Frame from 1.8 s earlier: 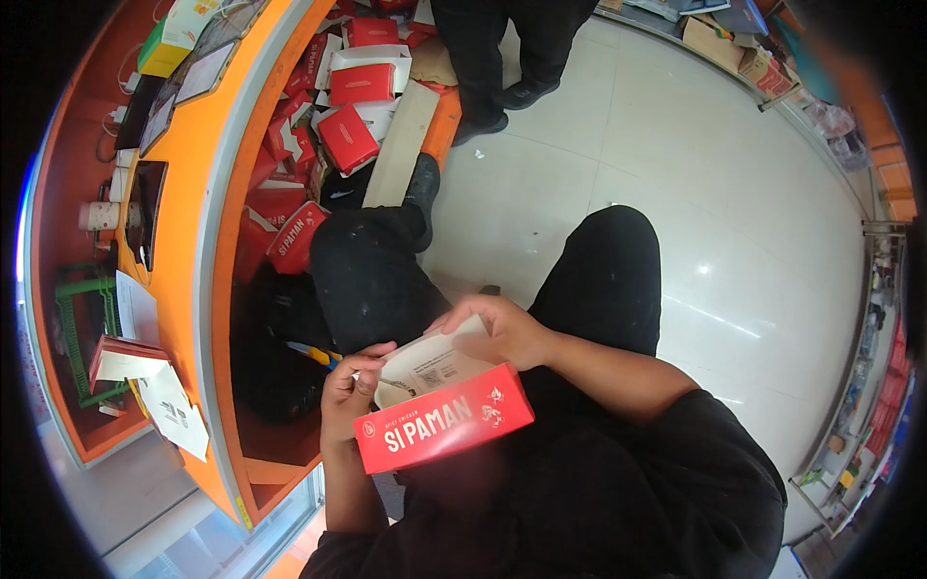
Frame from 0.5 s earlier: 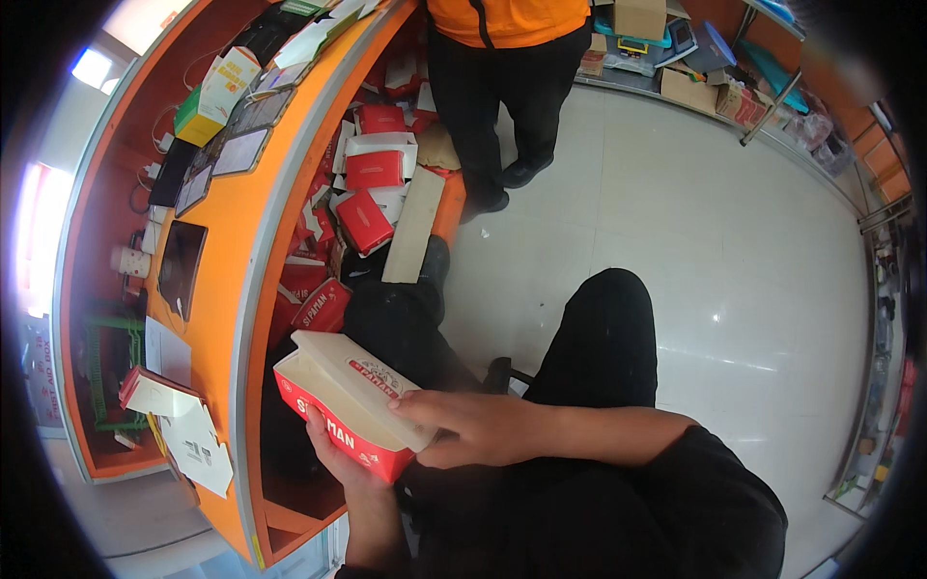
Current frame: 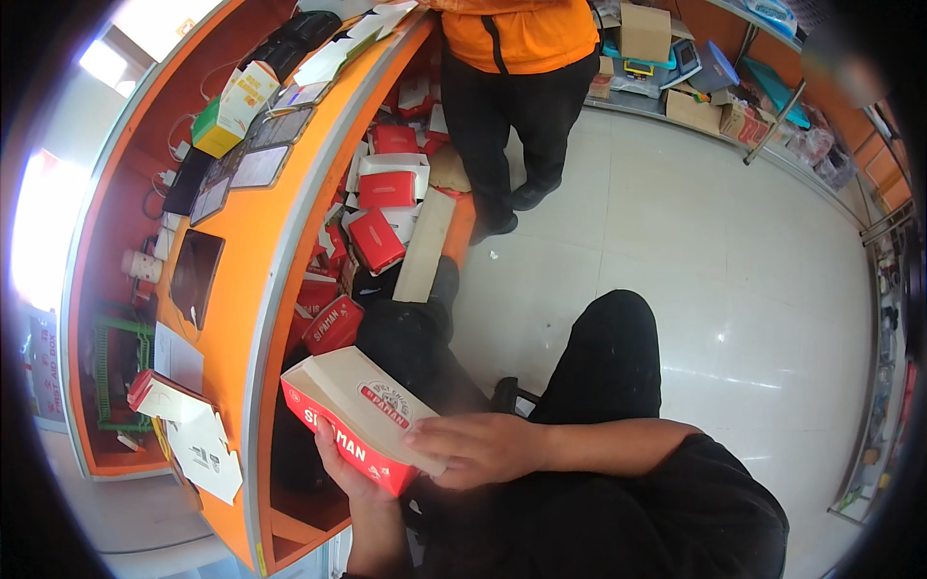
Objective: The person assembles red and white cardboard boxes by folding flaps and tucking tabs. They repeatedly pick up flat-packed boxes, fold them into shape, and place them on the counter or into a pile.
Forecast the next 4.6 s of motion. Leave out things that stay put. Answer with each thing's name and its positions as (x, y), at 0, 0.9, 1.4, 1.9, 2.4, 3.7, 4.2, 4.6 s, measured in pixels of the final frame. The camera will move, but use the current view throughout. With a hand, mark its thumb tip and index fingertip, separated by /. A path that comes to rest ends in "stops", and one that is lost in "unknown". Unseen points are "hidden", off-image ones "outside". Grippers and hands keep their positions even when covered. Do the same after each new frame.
red and white Si Paman box: (362, 417) (360, 415) (414, 351) (458, 367) (456, 374) (442, 196) hidden hidden
left hand: (312, 422)/(340, 385) (307, 415)/(335, 375) (328, 405)/(319, 375) (397, 422)/(381, 376) (390, 414)/(367, 399) (433, 416)/(424, 391) (214, 393)/(181, 407) (209, 426)/(203, 421)
right hand: (442, 468)/(421, 450) (453, 450)/(413, 427) (462, 387)/(469, 315) (527, 334)/(498, 333) (532, 340)/(499, 338) (491, 222)/(472, 229) (486, 301)/(476, 302) (495, 290)/(480, 290)

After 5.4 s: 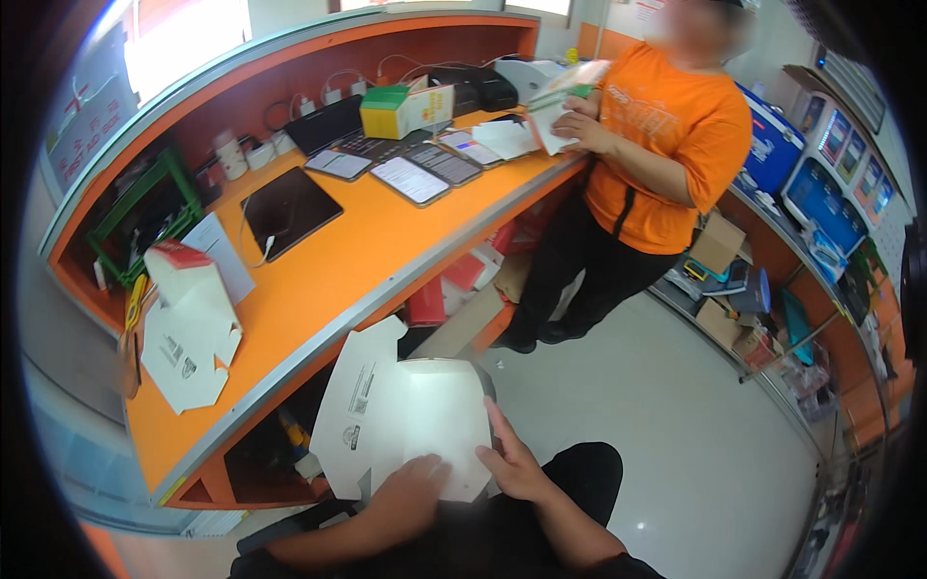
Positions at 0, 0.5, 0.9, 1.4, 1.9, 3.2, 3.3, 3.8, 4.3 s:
red and white Si Paman box: (406, 417) (389, 405) (390, 405) (394, 410) (383, 420) (427, 479) (426, 479) (411, 430) (410, 428)
left hand: (434, 496)/(444, 474) (418, 468)/(420, 463) (401, 473)/(422, 460) (411, 474)/(426, 461) (425, 474)/(439, 467) (390, 445)/(390, 425) (386, 445)/(386, 425) (408, 450)/(424, 436) (415, 456)/(433, 437)
right hand: (478, 451)/(480, 407) (450, 497)/(445, 456) (468, 506)/(461, 485) (452, 474)/(451, 471) (461, 477)/(448, 477) (487, 494)/(495, 474) (504, 482)/(502, 466) (457, 501)/(448, 482) (456, 492)/(453, 472)

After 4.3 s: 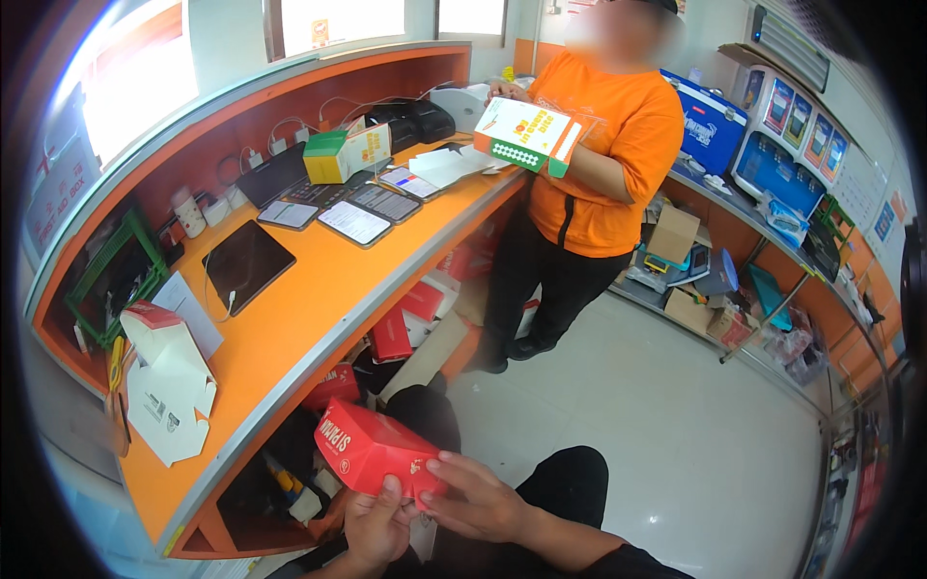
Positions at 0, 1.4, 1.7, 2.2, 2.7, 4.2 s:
red and white Si Paman box: (377, 456) (446, 506) (446, 485) (437, 502) (435, 520) (376, 458)
left hand: (387, 482)/(402, 463) (392, 562)/(426, 551) (374, 497)/(355, 455) (379, 488)/(373, 456) (390, 514)/(385, 472) (330, 449)/(364, 432)
right hand: (434, 512)/(426, 493) (486, 491)/(464, 462) (496, 445)/(482, 445) (469, 469)/(456, 460) (466, 478)/(461, 450) (444, 522)/(434, 490)

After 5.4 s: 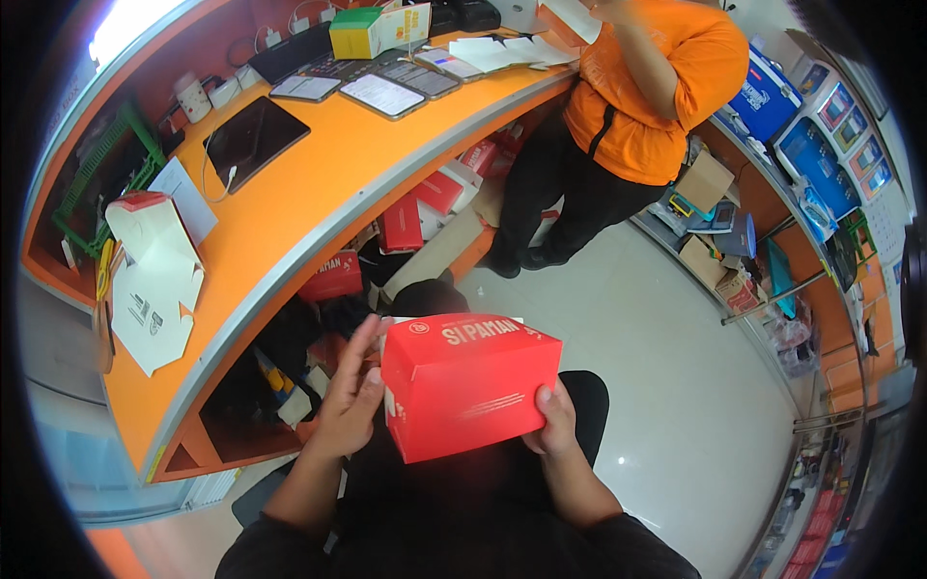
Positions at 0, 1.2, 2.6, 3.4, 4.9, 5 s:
red and white Si Paman box: hidden hidden (151, 243) (137, 239) (201, 241) (189, 233)
stack of flat box blanks: (152, 282) (152, 282) (152, 282) (123, 307) (183, 223) (183, 223)
left hand: (374, 375)/(371, 322) (403, 391)/(386, 345) (212, 249)/(162, 240) (170, 278)/(159, 263) (291, 358)/(273, 286) (267, 336)/(250, 263)
right hand: (545, 389)/(521, 353) (515, 409)/(513, 356) (482, 327)/(477, 322) (481, 318)/(478, 309) (318, 310)/(312, 266) (293, 295)/(292, 247)

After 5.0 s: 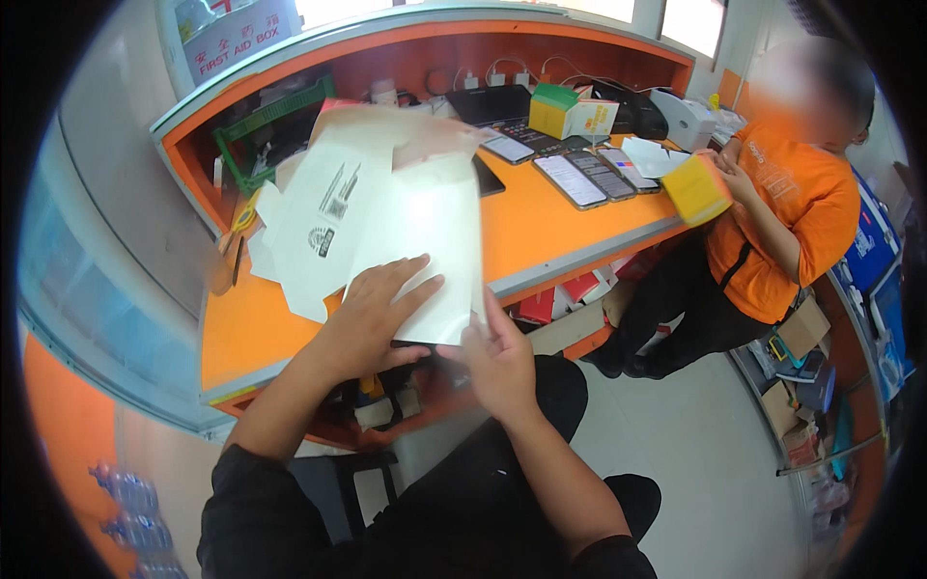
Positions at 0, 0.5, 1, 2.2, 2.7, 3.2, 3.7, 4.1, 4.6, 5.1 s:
red and white Si Paman box: (391, 232) (504, 353) (509, 392) (519, 400) (544, 402) (534, 411) (538, 406) (527, 397) (530, 393) (533, 462)
left hand: (420, 348)/(438, 283) (487, 442)/(508, 417) (511, 456)/(516, 449) (530, 457)/(535, 443) (523, 442)/(524, 404) (531, 446)/(546, 418) (533, 436)/(548, 412) (529, 427)/(540, 407) (515, 461)/(533, 453) (478, 495)/(478, 496)
right hand: (466, 326)/(474, 285) (524, 448)/(576, 402) (568, 490)/(556, 471) (543, 472)/(558, 455) (519, 500)/(539, 489) (532, 487)/(550, 460) (531, 474)/(548, 457) (535, 464)/(543, 448) (602, 456)/(603, 432) (616, 449)/(595, 456)

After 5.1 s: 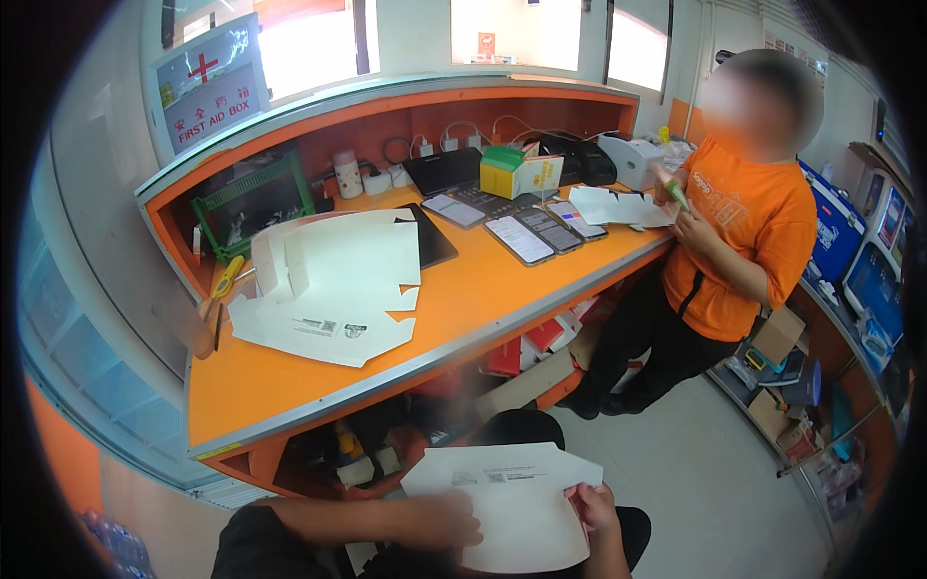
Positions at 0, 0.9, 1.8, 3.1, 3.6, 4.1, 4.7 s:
red and white Si Paman box: (507, 504) (516, 493) (493, 516) (524, 436) (515, 435) (501, 439) (557, 478)
left hand: (459, 538)/(459, 540) (453, 485)/(458, 454) (462, 486)/(472, 453) (471, 456)/(500, 439) (478, 449)/(505, 436) (488, 449)/(517, 439) (497, 471)/(483, 415)
right hand: (590, 483)/(571, 492) (565, 485)/(548, 483) (530, 506)/(543, 467) (576, 493)/(595, 468) (547, 515)/(553, 510) (518, 511)/(547, 490) (618, 490)/(600, 470)

